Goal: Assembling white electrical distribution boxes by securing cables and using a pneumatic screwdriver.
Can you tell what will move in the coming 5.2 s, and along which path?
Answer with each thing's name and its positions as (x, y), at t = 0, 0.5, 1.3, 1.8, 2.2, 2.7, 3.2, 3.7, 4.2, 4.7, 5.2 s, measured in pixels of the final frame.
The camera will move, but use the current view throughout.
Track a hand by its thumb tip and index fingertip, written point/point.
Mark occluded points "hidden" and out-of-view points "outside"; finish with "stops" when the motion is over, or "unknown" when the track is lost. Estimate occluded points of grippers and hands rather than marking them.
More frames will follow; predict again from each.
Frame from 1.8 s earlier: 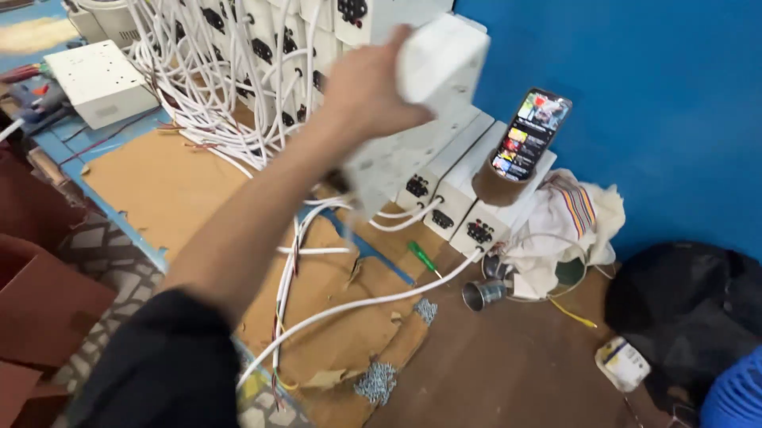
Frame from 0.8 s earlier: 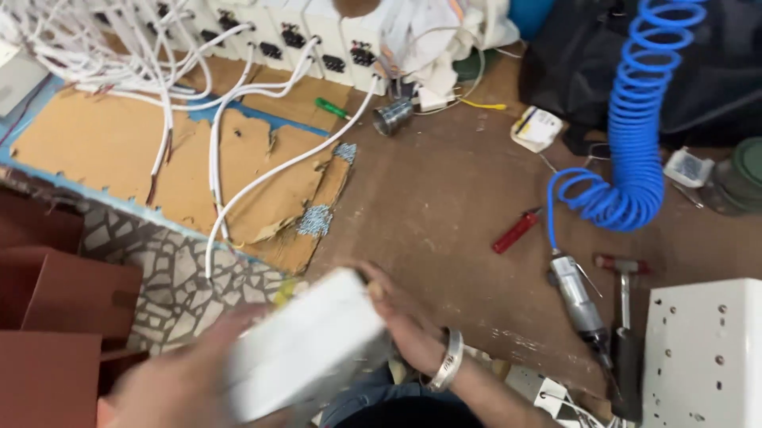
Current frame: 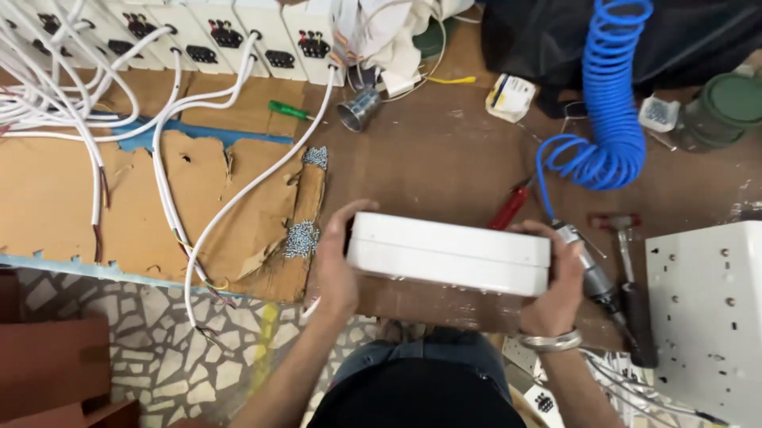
white metal box with power cable: (449, 254) (443, 253) (447, 252) (428, 250) (426, 249) (427, 251) (429, 248) (430, 245) (451, 254) (441, 258) (423, 247)
small mallet with red tips: (627, 267) (627, 267) (646, 262) (575, 292) (572, 286) (564, 286) (602, 247) (597, 187) (581, 189) (366, 187) (389, 131)
left hand: (334, 217)/(361, 203) (373, 220)/(380, 208) (432, 240)/(410, 186) (505, 283)/(499, 226) (501, 282)/(501, 224) (505, 276)/(498, 222) (503, 282)/(496, 221) (502, 284)/(496, 228) (490, 295)/(475, 225) (481, 302)/(456, 235) (478, 302)/(451, 228)
right hand: (580, 241)/(527, 225) (582, 239)/(548, 228) (619, 260)/(615, 275) (577, 294)/(549, 322) (569, 288)/(540, 317) (567, 289)/(540, 318) (612, 255)/(592, 293) (592, 222)/(625, 243) (596, 220)/(600, 211) (414, 183)/(430, 188) (431, 161)/(463, 161)

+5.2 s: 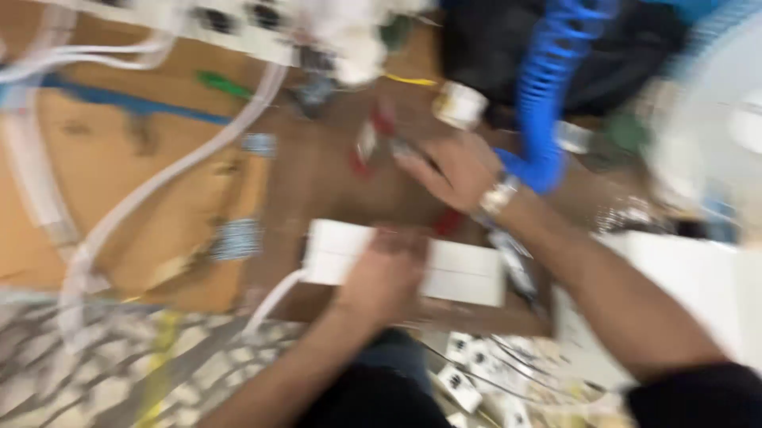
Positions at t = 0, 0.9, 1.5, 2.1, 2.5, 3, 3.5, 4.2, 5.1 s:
white metal box with power cable: (405, 264) (429, 260) (403, 265) (403, 265) (403, 265) (403, 265) (403, 265) (388, 265) (386, 274)
small mallet with red tips: (405, 152) (570, 255) (442, 303) stops
silver pneumatic screwdriver with blue coiled hose: (514, 264) (514, 264) (577, 307) (577, 292) (526, 261) (511, 253) (500, 249) (449, 215) (439, 232)
left hand: (453, 317)/(429, 247) (447, 303)/(424, 240) (189, 282)/(194, 262) (235, 269)/(227, 264) (357, 295)/(358, 287) (356, 301)/(364, 288) (356, 294)/(362, 281) (356, 256)/(331, 214) (360, 267)/(326, 217)
right hand: (415, 181)/(441, 183) (491, 279)/(515, 260) (571, 303)/(563, 283) (592, 276)/(576, 254) (573, 235)/(538, 221) (530, 236)/(511, 221) (511, 233)/(497, 218) (412, 212)/(424, 188) (375, 227)/(396, 198)

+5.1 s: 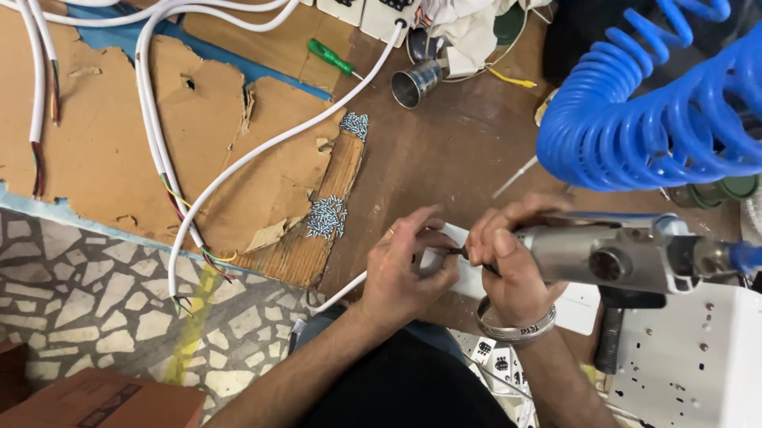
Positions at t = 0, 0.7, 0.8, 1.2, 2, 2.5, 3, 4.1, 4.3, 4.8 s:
white metal box with power cable: (476, 273) (472, 270) (470, 270) (471, 269) (481, 270) (501, 263) (501, 263) (501, 263) (501, 263) (494, 261)
silver pneumatic screwdriver with blue coiled hose: (583, 256) (580, 266) (573, 274) (566, 269) (558, 234) (639, 303) outside outside outside outside
small silver screw: hidden hidden hidden hidden hidden hidden hidden (613, 331) (625, 329) (601, 284)
left hand: (452, 262)/(431, 207) (452, 260)/(431, 204) (452, 260)/(430, 205) (449, 255)/(427, 200) (455, 261)/(431, 202) (319, 249)/(316, 237) (314, 231)/(305, 227) (597, 336)/(600, 325) (612, 335)/(622, 307) (597, 296)/(612, 261)
right hand: (498, 233)/(525, 204) (490, 240)/(510, 217) (491, 244)/(512, 222) (487, 239)/(497, 225) (486, 222)/(505, 200) (664, 288)/(620, 289) outside outside outside (706, 299)/(708, 268)

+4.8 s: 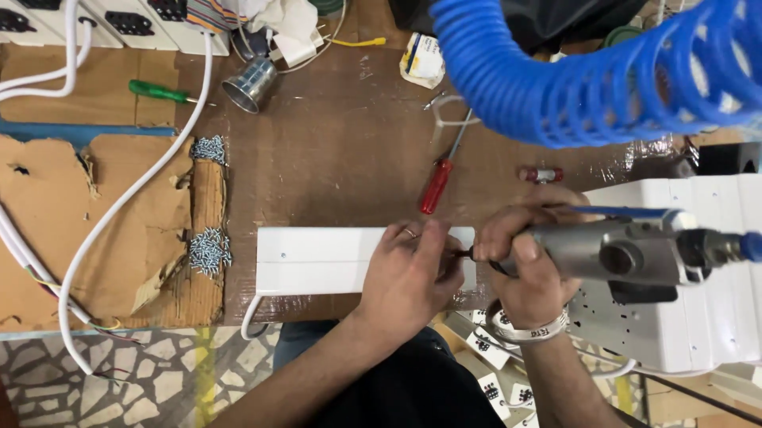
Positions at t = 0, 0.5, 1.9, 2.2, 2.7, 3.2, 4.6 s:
white metal box with power cable: (363, 260) (363, 261) (362, 254) (363, 254) (361, 255) (363, 250) (370, 294)
silver pneumatic screwdriver with blue coiled hose: (589, 251) (588, 260) (561, 246) (557, 244) (556, 247) (540, 217) (496, 219)
left hand: (459, 264)/(451, 226) (453, 269)/(446, 236) (446, 269)/(444, 198) (446, 270)/(445, 197) (447, 270)/(445, 197) (434, 266)/(425, 197) (286, 275)/(263, 251)
right hand: (521, 242)/(533, 204) (506, 244)/(519, 215) (480, 234)/(502, 202) (483, 233)/(500, 202) (483, 231)/(501, 216) (465, 222)/(480, 190) (443, 287)/(458, 271)

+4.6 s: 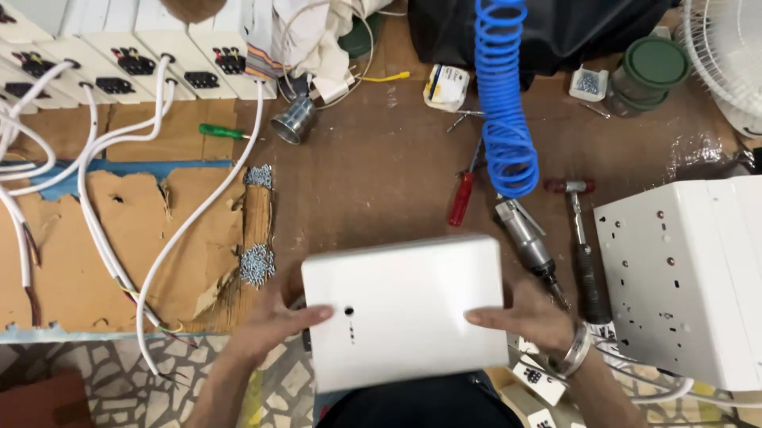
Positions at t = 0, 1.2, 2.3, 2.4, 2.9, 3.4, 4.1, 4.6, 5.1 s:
white metal box with power cable: (405, 311) (397, 274) (405, 266) (403, 265) (400, 266) (402, 260) (421, 270) (390, 280) (407, 280)
small mallet with red tips: (580, 235) (571, 222) (547, 295) (533, 291) (542, 292) (525, 328) (510, 340) (368, 362) (562, 326)
left hand: (324, 287)/(305, 267) (469, 305)/(438, 225) (473, 297)/(448, 229) (472, 297)/(449, 227) (469, 298)/(446, 229) (462, 293)/(443, 228) (385, 308)/(376, 239) (329, 322)/(314, 256) (343, 321)/(320, 253)
right hand: (476, 306)/(494, 291) (556, 232)/(562, 227) (549, 301)/(529, 338) (523, 305)/(511, 343) (524, 302)/(512, 341) (516, 337)/(514, 359) (497, 346)/(495, 378) (370, 365)/(385, 382) (544, 319)/(538, 347)

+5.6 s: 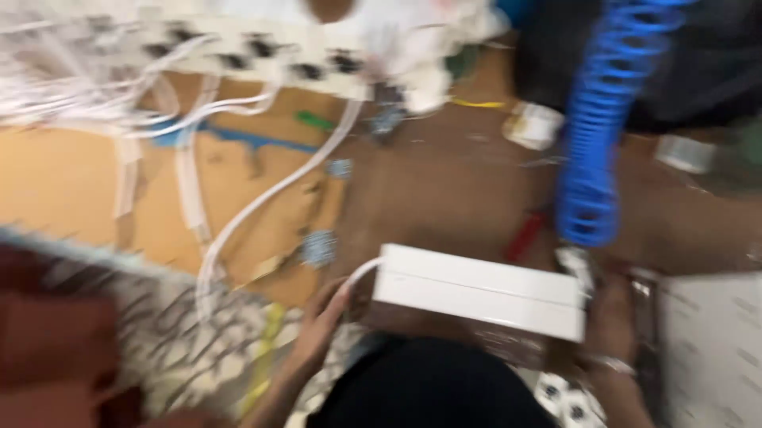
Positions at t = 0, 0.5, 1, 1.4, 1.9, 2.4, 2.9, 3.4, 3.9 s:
white metal box with power cable: (479, 292) (479, 292) (479, 292) (479, 292) (479, 292) (479, 292) (479, 292) (479, 292) (459, 291)
silver pneumatic screwdriver with blue coiled hose: (579, 271) (654, 338) (654, 349) (597, 304) (547, 289) (541, 290) (541, 286) (539, 282) (494, 307)
small silver screw: hidden hidden hidden hidden (409, 315) (407, 316) (406, 314) (406, 314) (399, 298)
left hand: (342, 293)/(345, 279) (288, 270)/(287, 262) (301, 271)/(292, 274) (342, 291)/(339, 281) (402, 327)/(401, 289) (398, 323)/(398, 286) (399, 323)/(397, 285) (399, 322)/(396, 282) (403, 310)/(384, 256)
right hand: (561, 301)/(584, 276) (659, 307)/(623, 309) (679, 328)/(650, 316) (592, 277)/(567, 261) (528, 276)/(526, 253) (526, 275)/(521, 252) (525, 270)/(521, 252) (526, 263)/(516, 245) (445, 285)/(466, 254)

